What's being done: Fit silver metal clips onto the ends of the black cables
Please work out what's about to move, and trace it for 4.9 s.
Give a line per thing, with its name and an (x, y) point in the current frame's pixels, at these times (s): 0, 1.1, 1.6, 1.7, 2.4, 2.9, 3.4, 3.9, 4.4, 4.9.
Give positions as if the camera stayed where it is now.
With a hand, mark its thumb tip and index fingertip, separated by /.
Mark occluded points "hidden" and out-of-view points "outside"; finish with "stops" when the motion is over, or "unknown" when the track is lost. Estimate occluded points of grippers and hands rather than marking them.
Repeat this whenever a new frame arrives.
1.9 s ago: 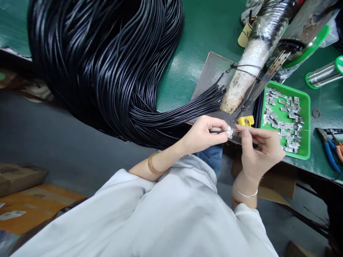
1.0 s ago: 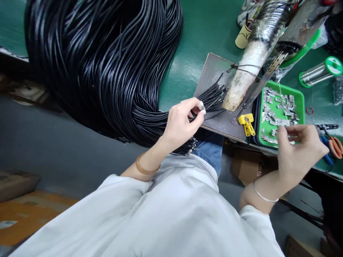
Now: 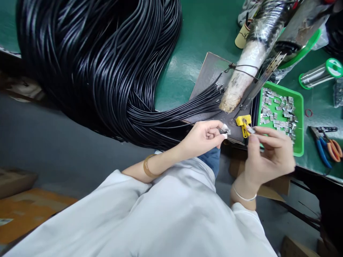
black cable: (215, 131) (218, 134) (215, 128) (215, 128) (215, 123) stops
silver metal clip: (250, 129) (235, 129) (238, 124) (233, 126) (232, 124) (235, 122) stops
left hand: (229, 137)/(225, 135) (230, 137)/(231, 136) (231, 134)/(226, 136) (232, 136)/(225, 135) (232, 125)/(229, 131) (232, 124)/(229, 128) (230, 121)/(232, 125) (230, 124)/(231, 126) stops
right hand: (250, 134)/(254, 136) (234, 135)/(235, 133) (246, 133)/(243, 131) (240, 134)/(239, 134) (232, 133)/(236, 137) (234, 130)/(236, 134) (233, 130)/(236, 134) (233, 130)/(236, 130) stops

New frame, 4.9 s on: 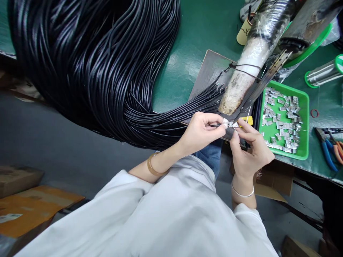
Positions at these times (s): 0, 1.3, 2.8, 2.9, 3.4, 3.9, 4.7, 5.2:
black cable: (214, 126) (215, 127) (213, 129) (213, 127) (214, 125) (215, 136) (212, 133) (215, 129)
silver metal clip: (235, 125) (235, 125) (235, 131) (235, 130) (234, 128) (236, 134) (232, 133) (232, 128)
left hand: (228, 127)/(231, 131) (229, 127)/(228, 129) (229, 129)/(228, 134) (230, 128)/(228, 133) (229, 125)/(227, 132) (228, 137)/(227, 137) (229, 136)/(225, 138) (230, 132)/(228, 134)
right hand: (232, 134)/(235, 133) (235, 132)/(236, 130) (244, 138)/(249, 138) (236, 135)/(239, 137) (233, 135)/(237, 137) (240, 133)/(243, 134) (248, 140)/(251, 138) (234, 137)/(237, 138)

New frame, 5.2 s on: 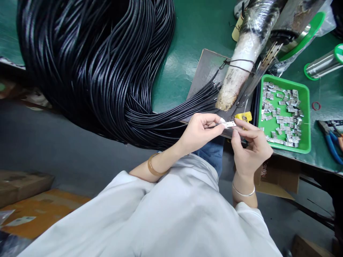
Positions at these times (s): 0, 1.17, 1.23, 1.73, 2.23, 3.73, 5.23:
black cable: (213, 126) (213, 125) (213, 125) (213, 126) (213, 150) hidden hidden
silver metal clip: (230, 124) (231, 122) (231, 122) (230, 122) (225, 150) hidden hidden
thin solder wire: hidden (252, 105) (252, 105) (249, 109) hidden (243, 113) hidden
left hand: (228, 128)/(227, 130) (228, 125)/(226, 128) (228, 125)/(225, 129) (229, 125)/(226, 128) (220, 152)/(218, 155) (232, 133)/(227, 131) (228, 124)/(229, 128)

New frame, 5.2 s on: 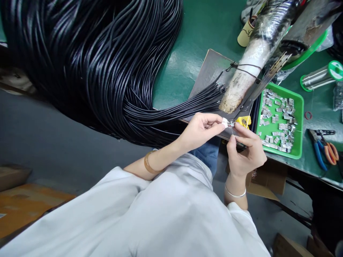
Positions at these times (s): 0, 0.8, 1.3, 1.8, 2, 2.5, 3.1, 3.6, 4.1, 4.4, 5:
right hand: (230, 137)/(233, 139) (232, 134)/(234, 135) (232, 134)/(234, 135) (233, 133)/(234, 132) (233, 132)/(233, 132) (232, 132)/(234, 132) (233, 132)/(235, 131) (233, 131)/(235, 130) (233, 132)/(235, 134) stops

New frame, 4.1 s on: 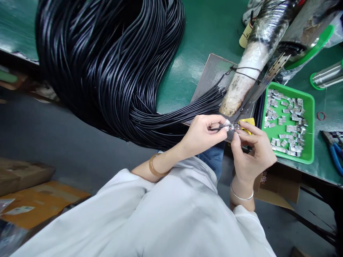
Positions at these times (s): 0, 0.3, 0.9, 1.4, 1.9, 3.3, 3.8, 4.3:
silver metal clip: (236, 127) (237, 126) (236, 126) (236, 126) (238, 131) (237, 126) (233, 129) (234, 134)
right hand: (235, 135)/(236, 136) (235, 135)/(237, 135) (233, 136)/(235, 137) (235, 135)/(238, 136) (242, 134)/(246, 135) (234, 132)/(236, 132) (231, 138)/(234, 139) unknown

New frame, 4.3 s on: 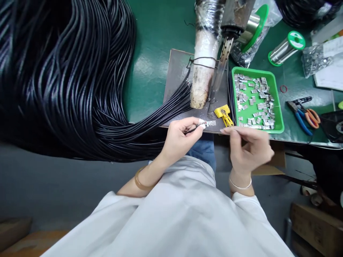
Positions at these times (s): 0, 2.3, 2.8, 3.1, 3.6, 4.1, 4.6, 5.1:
black cable: hidden hidden hidden hidden (158, 128) (193, 135) (193, 133) (196, 132)
silver metal clip: hidden hidden hidden hidden (251, 117) (220, 125) (208, 125) (209, 122)
left hand: (205, 127)/(205, 129) (181, 120)/(181, 111) unknown

